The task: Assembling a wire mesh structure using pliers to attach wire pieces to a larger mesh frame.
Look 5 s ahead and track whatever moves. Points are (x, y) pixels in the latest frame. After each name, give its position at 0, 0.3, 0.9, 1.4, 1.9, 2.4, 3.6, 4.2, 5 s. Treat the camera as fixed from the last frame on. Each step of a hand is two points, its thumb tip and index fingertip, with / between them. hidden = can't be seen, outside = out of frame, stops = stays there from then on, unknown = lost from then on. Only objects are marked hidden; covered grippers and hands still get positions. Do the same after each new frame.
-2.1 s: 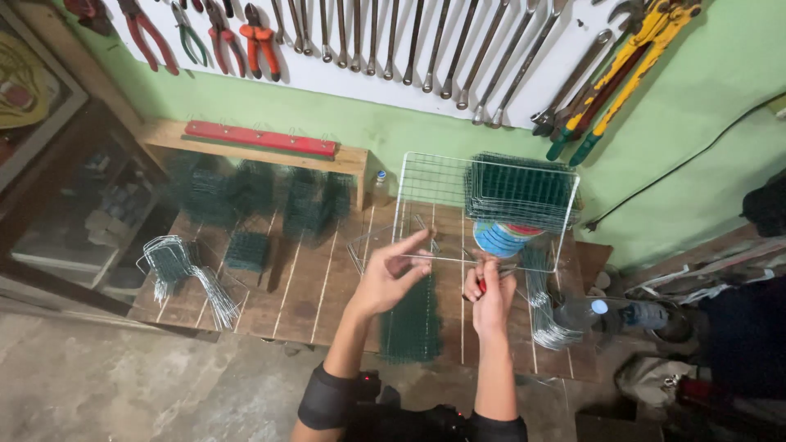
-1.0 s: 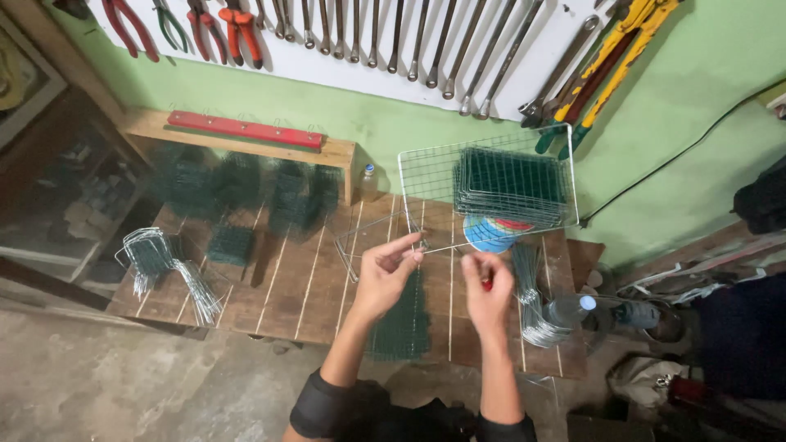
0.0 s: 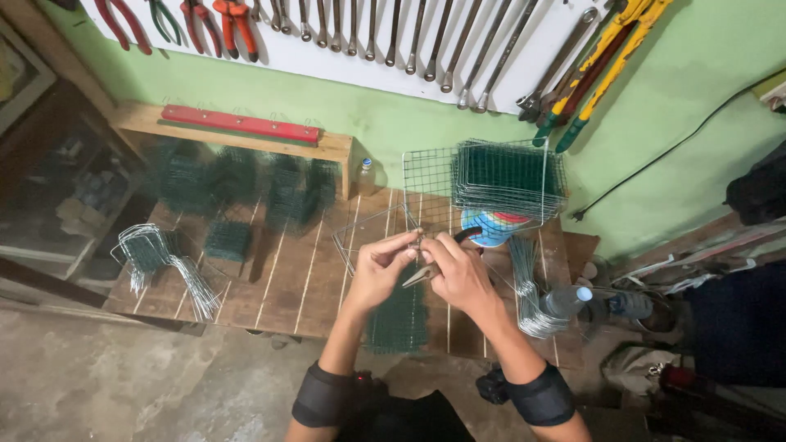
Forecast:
green wire mesh panel with silver frame: (479, 193) (473, 193) (481, 195) (488, 198) (485, 191) (486, 194) (484, 171) (483, 173) (496, 173)
red-handled needle-nose pliers: (437, 264) (439, 265) (443, 263) (442, 269) (448, 258) (452, 255) (449, 264) (451, 267) (453, 272)
left hand: (413, 253)/(416, 234) (409, 254)/(414, 236) (412, 253)/(415, 233) (415, 253)/(419, 237) (416, 246)/(421, 229) (417, 247)/(422, 229) (421, 253)/(425, 223) (423, 254)/(426, 224) (428, 255)/(433, 229)
right hand: (435, 260)/(426, 247) (434, 266)/(426, 251) (426, 258)/(427, 249) (425, 256)/(428, 249) (428, 251)/(431, 241) (427, 248)/(447, 244) (437, 261)/(445, 259) (439, 262)/(446, 262) (443, 262)/(448, 272)

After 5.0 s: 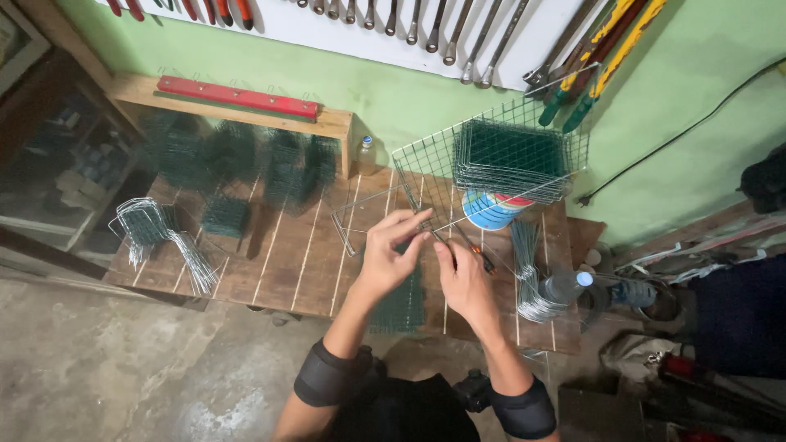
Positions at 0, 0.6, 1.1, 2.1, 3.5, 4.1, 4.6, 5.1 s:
green wire mesh panel with silver frame: (496, 152) (540, 187) (557, 222) (581, 219) (514, 134) (485, 152) (472, 162) (473, 169)
red-handled needle-nose pliers: (451, 254) (462, 251) (461, 231) (460, 244) (457, 246) (491, 232) (479, 236) (473, 239)
left hand: (424, 236)/(429, 209) (432, 244)/(443, 216) (431, 250)/(449, 220) (442, 243)/(456, 216) (420, 216)/(420, 187) (404, 217)/(404, 185) (401, 224)/(393, 182) (390, 218)/(380, 187)
right hand: (440, 244)/(445, 255) (440, 252)/(447, 235) (443, 253)/(440, 230) (443, 251)/(448, 227) (438, 240)/(446, 236) (501, 203)/(492, 200) (483, 211)/(477, 219) (469, 219)/(469, 227)

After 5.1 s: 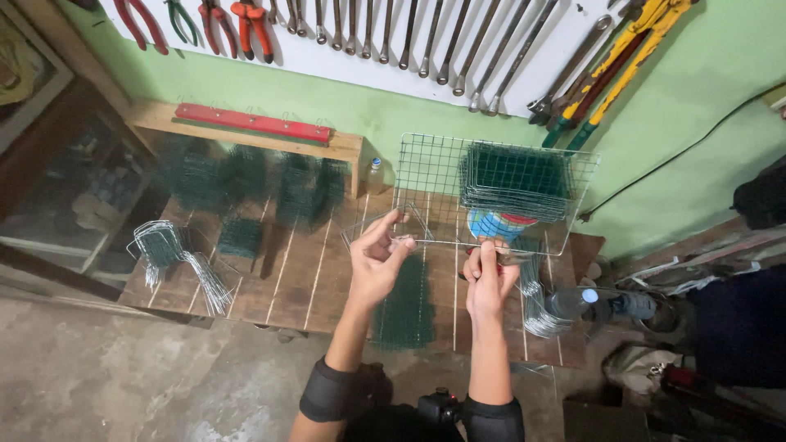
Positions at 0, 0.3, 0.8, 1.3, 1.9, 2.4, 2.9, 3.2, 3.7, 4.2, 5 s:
green wire mesh panel with silver frame: (491, 194) (495, 200) (485, 193) (485, 198) (478, 201) (472, 203) (481, 202) (483, 206) (482, 206) (474, 206) (484, 207)
red-handled needle-nose pliers: (491, 262) (489, 269) (486, 266) (479, 271) (477, 274) (473, 276) (476, 278) stops
right hand: (487, 242)/(487, 249) (482, 246)/(479, 256) (482, 243)/(477, 249) (474, 247)/(465, 248) (475, 250)/(465, 252) (471, 252)/(460, 250) (471, 254)/(463, 253) (479, 255)/(472, 258) (474, 253)/(466, 253) (469, 254)/(462, 254) (475, 256)/(467, 258)

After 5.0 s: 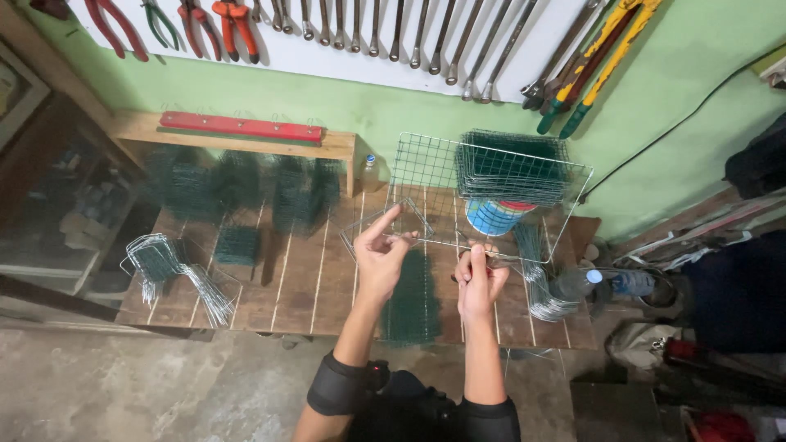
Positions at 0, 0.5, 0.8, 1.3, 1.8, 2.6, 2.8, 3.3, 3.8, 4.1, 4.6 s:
green wire mesh panel with silver frame: (484, 196) (497, 191) (508, 189) (513, 187) (520, 190) (454, 240) (435, 232) (385, 217) (416, 209) (441, 213) (452, 201)
red-handled needle-nose pliers: (484, 269) (504, 262) (511, 260) (518, 257) (522, 258) (508, 258) (489, 263) (469, 280) (482, 272) (511, 263) (516, 255)
left hand: (406, 239)/(399, 206) (428, 235)/(415, 203) (437, 234)/(424, 202) (437, 232)/(418, 191) (426, 221)/(414, 190) (407, 234)/(402, 197) (386, 247)/(384, 208) (352, 250)/(330, 206) (381, 238)/(352, 206) (370, 224)/(370, 215) (386, 216)/(383, 201)
right hand: (478, 246)/(471, 249) (495, 240)/(492, 249) (504, 239)/(501, 247) (511, 236)/(507, 244) (516, 234)/(510, 238) (479, 257)/(489, 237) (475, 245)/(487, 229) (455, 270)/(445, 267) (463, 260)/(461, 259) (501, 247)/(498, 245) (495, 245)/(514, 224)

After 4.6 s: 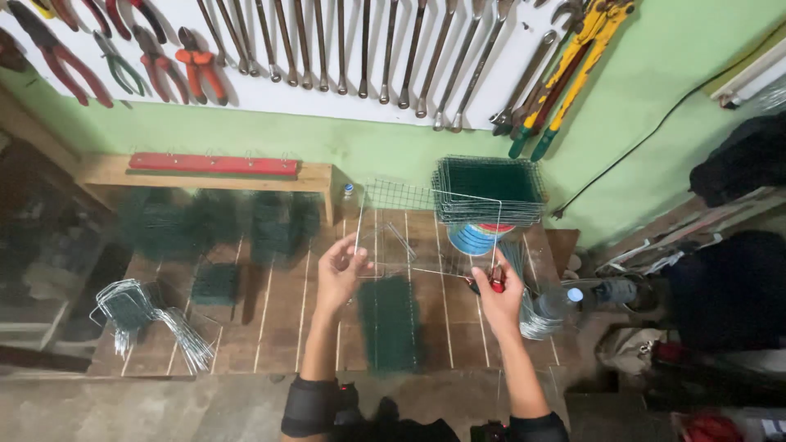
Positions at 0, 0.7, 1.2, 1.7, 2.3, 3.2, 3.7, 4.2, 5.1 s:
green wire mesh panel with silver frame: (429, 231) (474, 214) (513, 189) (506, 185) (492, 185) stops
red-handled needle-nose pliers: (497, 280) (539, 267) (590, 233) (578, 215) (546, 209) (546, 210) (547, 214) (549, 213) (543, 212)
left hand: (363, 251)/(360, 236) (413, 236)/(405, 223) (466, 216)/(456, 203) (469, 208)/(458, 198) (461, 204)/(453, 194) (457, 200)/(431, 189) (456, 205)/(435, 193) (458, 202)/(446, 194) (464, 203)/(447, 193)
right hand: (476, 272)/(493, 248) (508, 261)/(541, 233) (559, 230)/(588, 202) (555, 216)/(570, 195) (527, 206)/(546, 189) (529, 202)/(552, 189) (529, 207)/(549, 193) (532, 203)/(544, 189) (530, 205)/(541, 192)

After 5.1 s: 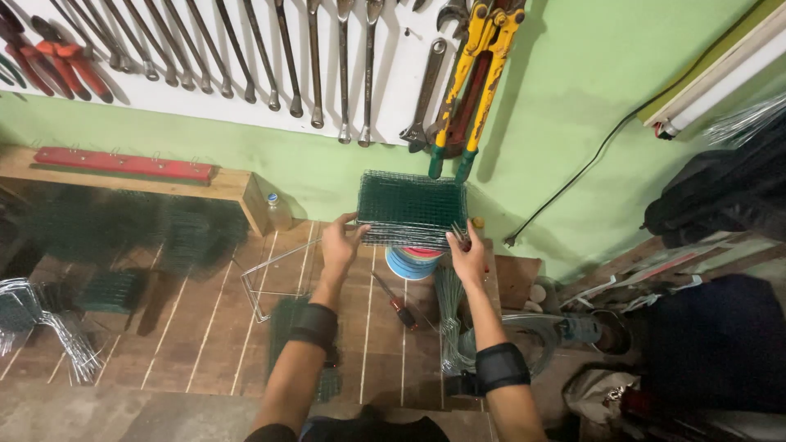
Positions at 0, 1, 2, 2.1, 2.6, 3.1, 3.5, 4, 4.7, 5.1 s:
red-handled needle-nose pliers: (464, 241) (465, 240) (368, 305) (358, 308) (329, 298) (332, 289) (330, 284) (325, 286) (301, 275) (328, 287)
bare rectangular silver wire frame: hidden hidden hidden hidden hidden (317, 272) (313, 274) (302, 275) (276, 245) (268, 273)
left hand: (369, 226)/(355, 213) (365, 234)/(351, 217) (262, 309)/(254, 293) (255, 312)/(250, 296) (276, 310)/(266, 301) (283, 296)/(280, 286) (271, 281)/(264, 282) (258, 282)/(256, 277) (205, 267)/(208, 265) (186, 266)/(190, 266)
right hand: (449, 233)/(467, 218) (450, 231)/(475, 221) (354, 304)/(357, 299) (342, 308)/(348, 303) (317, 300)/(325, 289) (322, 285)/(331, 290) (318, 282)/(324, 287) (310, 285)/(316, 287) (286, 266)/(301, 252) (316, 267)/(316, 267)

